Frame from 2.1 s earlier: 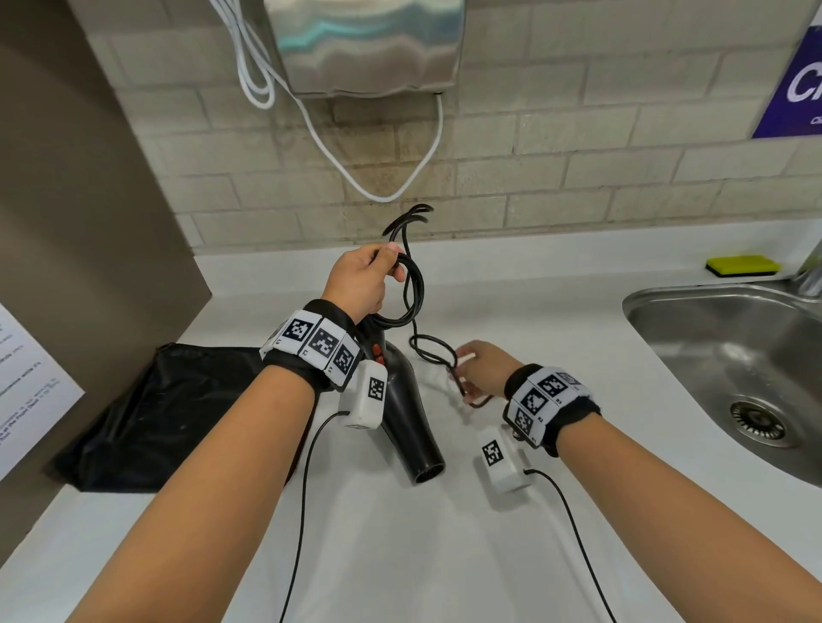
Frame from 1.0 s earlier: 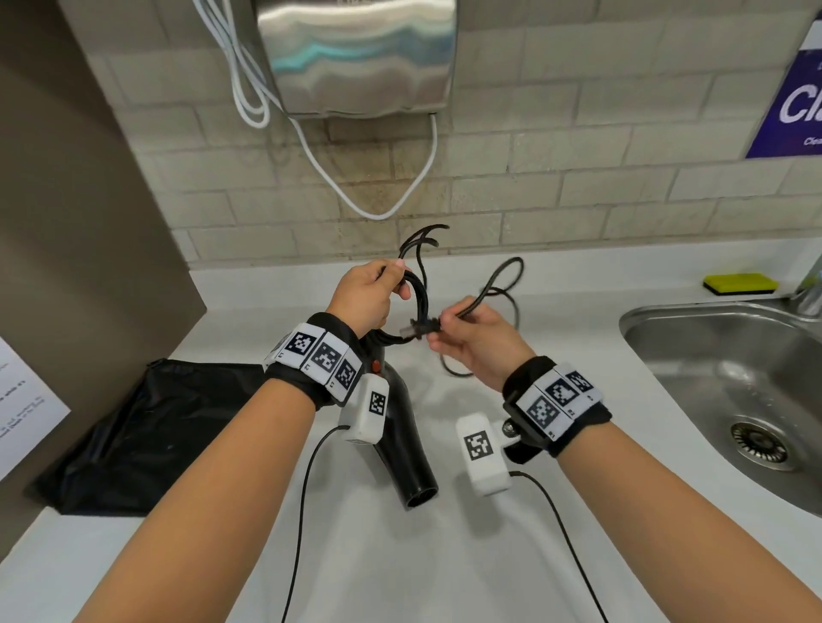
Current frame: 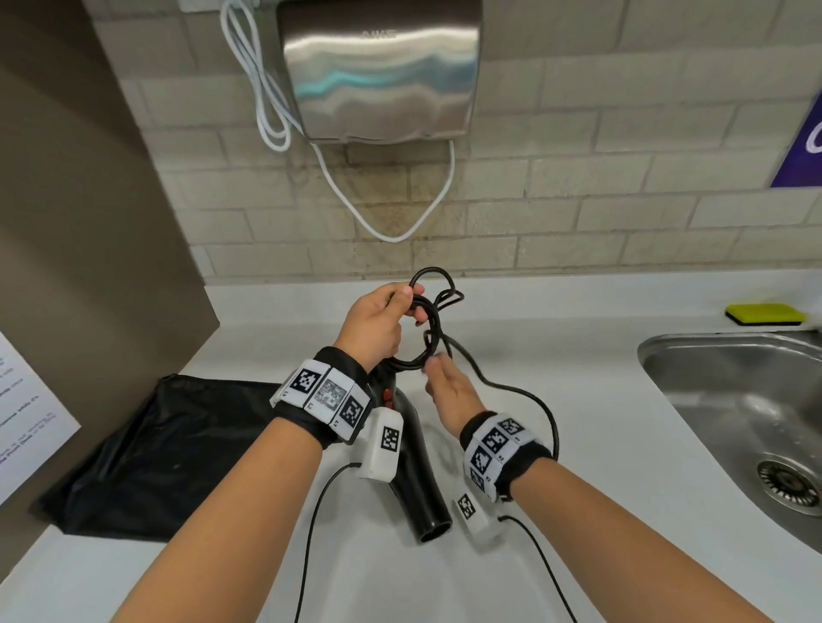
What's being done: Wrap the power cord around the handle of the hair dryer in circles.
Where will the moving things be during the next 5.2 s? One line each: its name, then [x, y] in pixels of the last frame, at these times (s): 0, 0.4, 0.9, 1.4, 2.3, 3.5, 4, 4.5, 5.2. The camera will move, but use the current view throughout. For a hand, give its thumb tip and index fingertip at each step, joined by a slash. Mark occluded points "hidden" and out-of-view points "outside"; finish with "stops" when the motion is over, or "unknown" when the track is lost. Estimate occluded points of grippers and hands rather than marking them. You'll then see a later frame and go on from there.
black hair dryer: [410, 450] [410, 447] [387, 448] [381, 446] [385, 443] stops
black power cord: [433, 330] [421, 332] [399, 338] [398, 335] [401, 325] [406, 333] [408, 338] [417, 340] [396, 340]
left hand: [402, 286]/[421, 290] [386, 286]/[408, 288] [363, 292]/[386, 293] [348, 292]/[373, 294] [362, 286]/[384, 289] [375, 284]/[395, 289] [371, 284]/[392, 289] [381, 289]/[403, 296] [375, 284]/[398, 291]
right hand: [420, 358]/[417, 371] [495, 405]/[492, 409] [434, 374]/[421, 356] [471, 393]/[476, 400] [420, 303]/[420, 305] [415, 336]/[406, 341] [446, 390]/[456, 394] [482, 387]/[483, 380] [408, 326]/[421, 342]

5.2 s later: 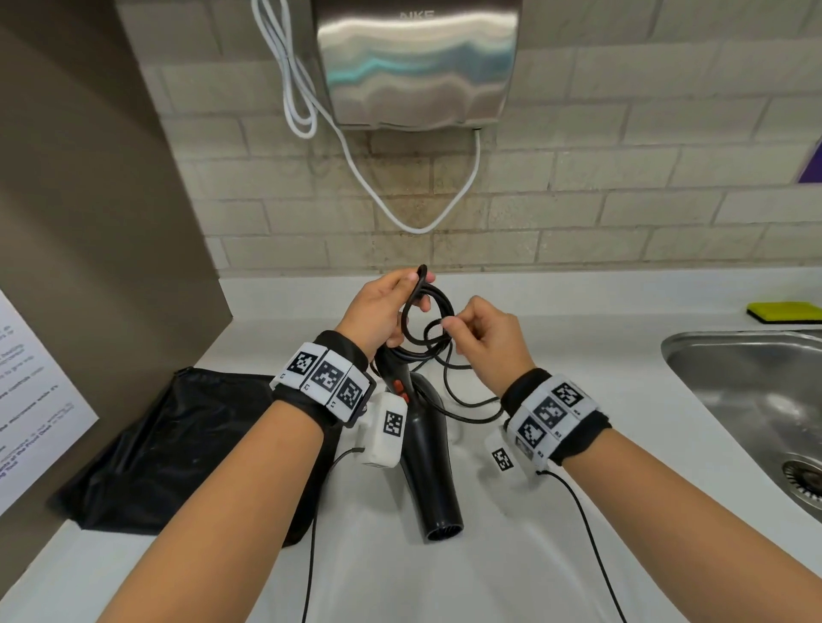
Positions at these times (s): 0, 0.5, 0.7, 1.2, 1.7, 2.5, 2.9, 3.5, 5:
left hand: [410, 272]/[434, 279] [427, 278]/[451, 283] [433, 276]/[458, 281] [422, 274]/[449, 278] [422, 282]/[447, 287] [425, 279]/[445, 295] [428, 279]/[443, 302] [428, 287]/[439, 300] [407, 272]/[424, 280]
right hand: [443, 316]/[458, 332] [436, 305]/[443, 280] [444, 307]/[426, 265] [459, 328]/[442, 323] [459, 315]/[445, 310] [463, 277]/[449, 288] [423, 313]/[449, 317] [442, 329]/[438, 346] [468, 351]/[467, 375]

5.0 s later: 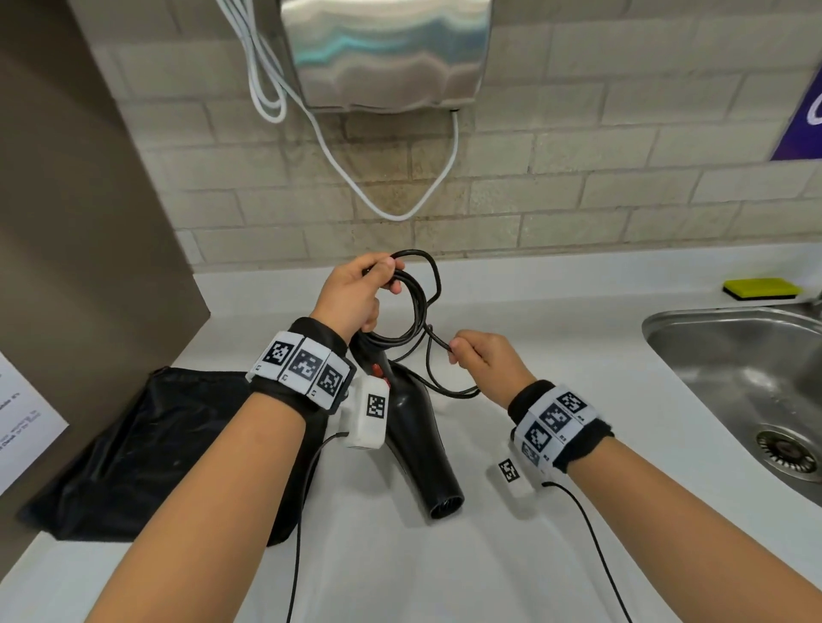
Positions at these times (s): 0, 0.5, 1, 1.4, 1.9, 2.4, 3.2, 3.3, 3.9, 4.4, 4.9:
black power cord: [416, 316] [420, 325] [418, 317] [429, 311] [441, 312] [422, 319] [422, 323] [421, 321] [414, 309] [416, 313] [425, 317]
left hand: [387, 260]/[404, 268] [399, 265]/[416, 275] [395, 259]/[412, 270] [415, 263]/[430, 273] [425, 267]/[443, 276] [384, 260]/[404, 265] [386, 261]/[407, 264] [382, 259]/[404, 261] [366, 259]/[389, 258] [376, 263]/[396, 257] [387, 261]/[406, 260]
right hand: [452, 339]/[452, 363] [521, 397]/[513, 378] [463, 379]/[458, 378] [431, 315]/[435, 303] [432, 312]/[429, 282] [462, 384]/[463, 396] [437, 341]/[426, 350] [449, 344]/[438, 350] [492, 312]/[479, 309] [477, 371]/[469, 372] [452, 330]/[423, 320]

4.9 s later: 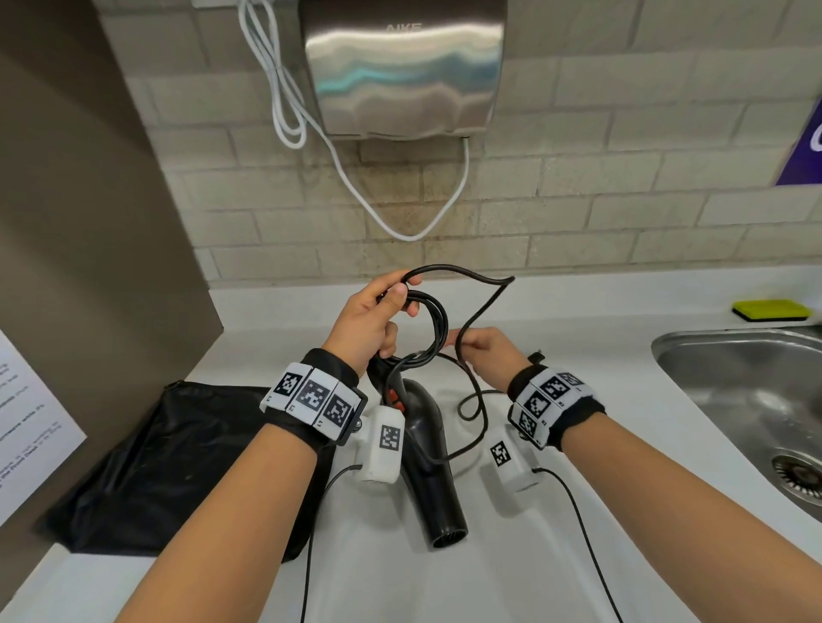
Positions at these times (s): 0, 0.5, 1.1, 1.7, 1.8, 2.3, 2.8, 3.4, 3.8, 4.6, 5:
black hair dryer: [423, 447] [426, 446] [419, 448] [424, 443] [425, 443] [424, 444] [405, 447] [412, 448] [417, 448] [410, 451] [407, 451]
black power cord: [437, 335] [437, 329] [428, 332] [428, 331] [431, 331] [439, 328] [419, 334] [434, 323] [428, 324] [420, 333] [414, 335]
left hand: [401, 281]/[420, 280] [395, 276]/[415, 275] [384, 281]/[406, 280] [386, 284]/[408, 282] [390, 282]/[412, 283] [403, 282]/[423, 290] [379, 278]/[403, 283] [407, 278]/[425, 288] [411, 278]/[431, 287] [423, 295]/[429, 298] [415, 294]/[421, 303]
right hand: [463, 348]/[435, 338] [462, 323]/[448, 319] [467, 335]/[459, 341] [447, 356]/[415, 328] [432, 364]/[399, 340] [424, 354]/[413, 347] [505, 380]/[505, 389] [464, 281]/[438, 285] [430, 323]/[432, 298] [410, 327]/[426, 299] [417, 320]/[414, 327]

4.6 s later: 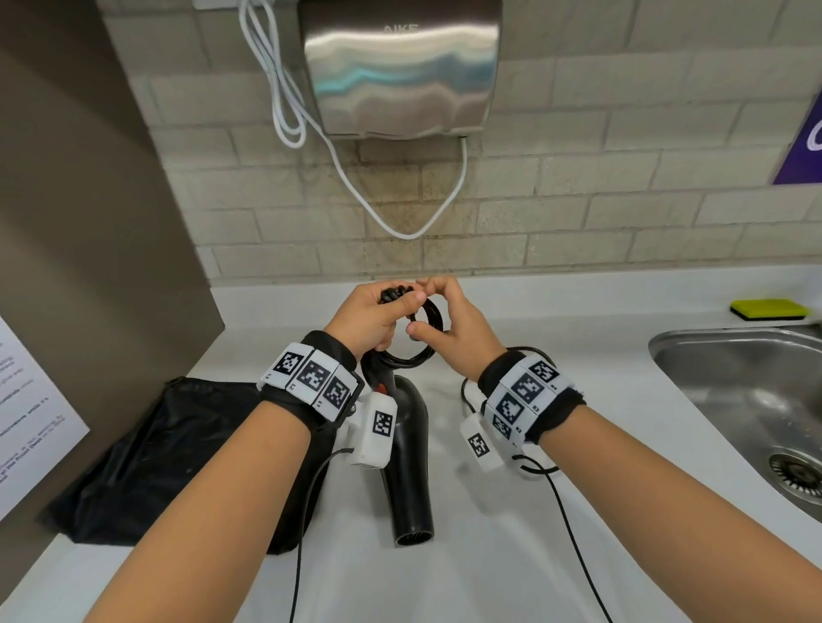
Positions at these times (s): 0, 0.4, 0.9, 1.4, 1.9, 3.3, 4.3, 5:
black power cord: [416, 329] [411, 331] [417, 330] [428, 334] [408, 328] [425, 340] [421, 333] [435, 337]
left hand: [420, 292]/[425, 294] [411, 290]/[417, 299] [394, 287]/[395, 306] [423, 294]/[439, 304] [385, 279]/[408, 284] [410, 286]/[421, 293] [416, 282]/[425, 290] [424, 282]/[436, 291]
right hand: [407, 323]/[422, 296] [413, 316]/[411, 324] [438, 287]/[432, 303] [432, 260]/[432, 270] [417, 328]/[405, 317] [483, 349]/[483, 370] [431, 322]/[445, 327] [473, 309]/[469, 295]

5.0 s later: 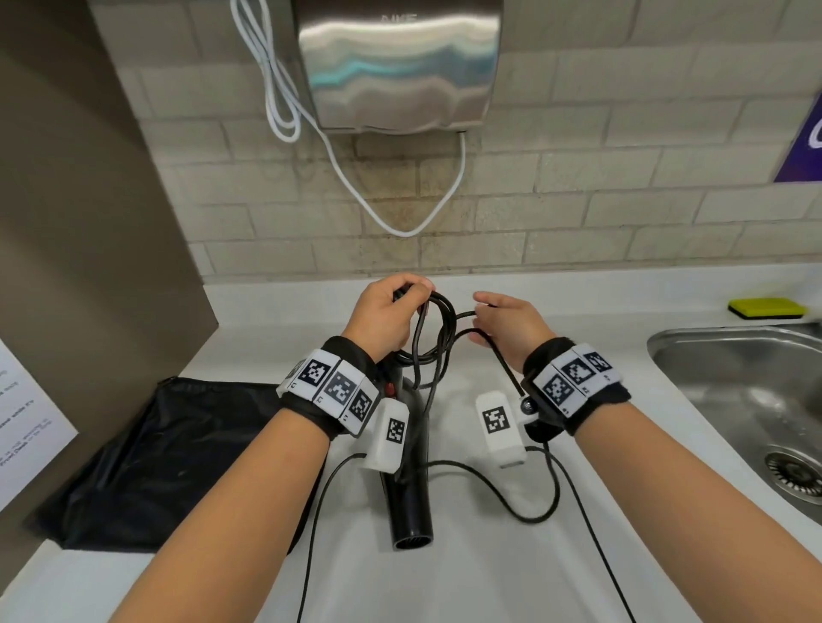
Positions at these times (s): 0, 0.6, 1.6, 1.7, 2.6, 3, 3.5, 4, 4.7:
black power cord: [433, 338] [412, 341] [404, 337] [403, 337] [408, 341] stops
left hand: [422, 282]/[433, 291] [391, 285]/[406, 295] [386, 281]/[401, 292] [386, 282]/[400, 291] [372, 282]/[388, 293] [397, 281]/[412, 294] [384, 274]/[402, 290] stops
right hand: [471, 309]/[467, 295] [460, 356]/[437, 334] [451, 346]/[417, 307] [423, 358]/[393, 328] [506, 393]/[516, 408] [422, 357]/[417, 310] [394, 360]/[374, 334] [467, 346]/[459, 354] [443, 347]/[426, 317]

